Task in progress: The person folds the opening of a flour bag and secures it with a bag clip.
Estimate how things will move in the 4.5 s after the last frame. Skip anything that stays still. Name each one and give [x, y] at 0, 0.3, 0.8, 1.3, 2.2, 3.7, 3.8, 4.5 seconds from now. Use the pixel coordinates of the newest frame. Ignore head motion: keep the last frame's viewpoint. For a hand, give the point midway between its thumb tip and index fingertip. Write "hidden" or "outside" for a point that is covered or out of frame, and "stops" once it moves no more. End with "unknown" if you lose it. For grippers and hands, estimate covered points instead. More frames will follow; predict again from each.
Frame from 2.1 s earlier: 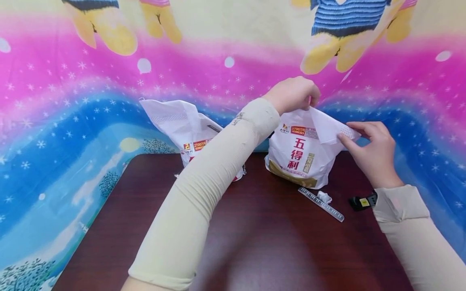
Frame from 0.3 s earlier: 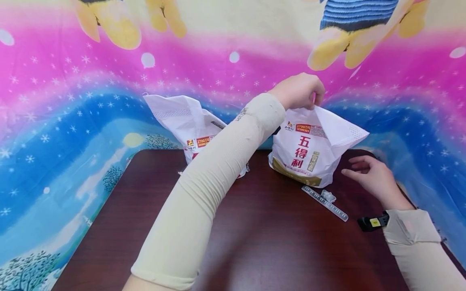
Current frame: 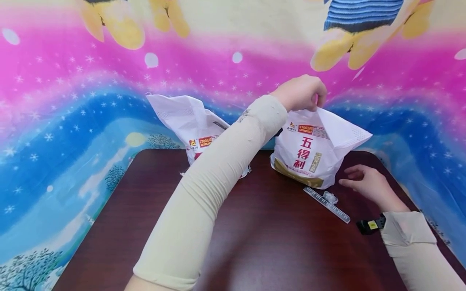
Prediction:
right hand: [346, 177] [341, 186] [332, 191] [329, 192] [330, 194] [330, 194] [329, 194] [327, 197]

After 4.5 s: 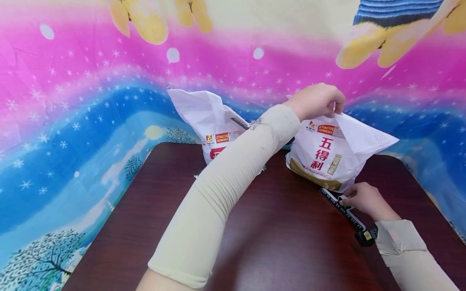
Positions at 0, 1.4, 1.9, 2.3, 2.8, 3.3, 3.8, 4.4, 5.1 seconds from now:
long clear bag clip: [344, 208] [345, 203] [342, 198] [342, 194] [341, 187] [341, 179] [342, 176] [343, 170] [346, 166]
right hand: [347, 202] [346, 198] [344, 193] [344, 189] [344, 184] [345, 178] [348, 177] [349, 173] [350, 165]

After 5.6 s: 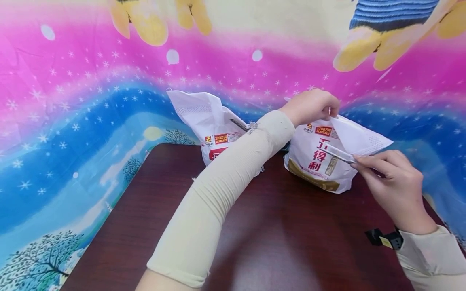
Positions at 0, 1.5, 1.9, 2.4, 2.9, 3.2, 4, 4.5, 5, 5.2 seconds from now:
long clear bag clip: [352, 161] [376, 141] [376, 135] [376, 134] [372, 133] [369, 132] stops
right hand: [359, 162] [384, 138] [383, 132] [385, 132] [381, 132] [378, 131] stops

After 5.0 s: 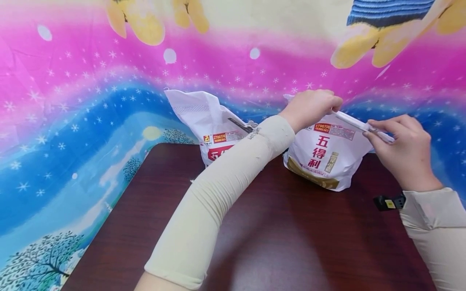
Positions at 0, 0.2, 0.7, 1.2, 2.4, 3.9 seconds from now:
long clear bag clip: [365, 128] [365, 128] [365, 129] [366, 128] [373, 131] [374, 136]
left hand: [337, 112] [337, 110] [339, 109] [336, 112] [289, 139] [204, 156]
right hand: [373, 128] [373, 128] [373, 129] [375, 130] [382, 132] [421, 138]

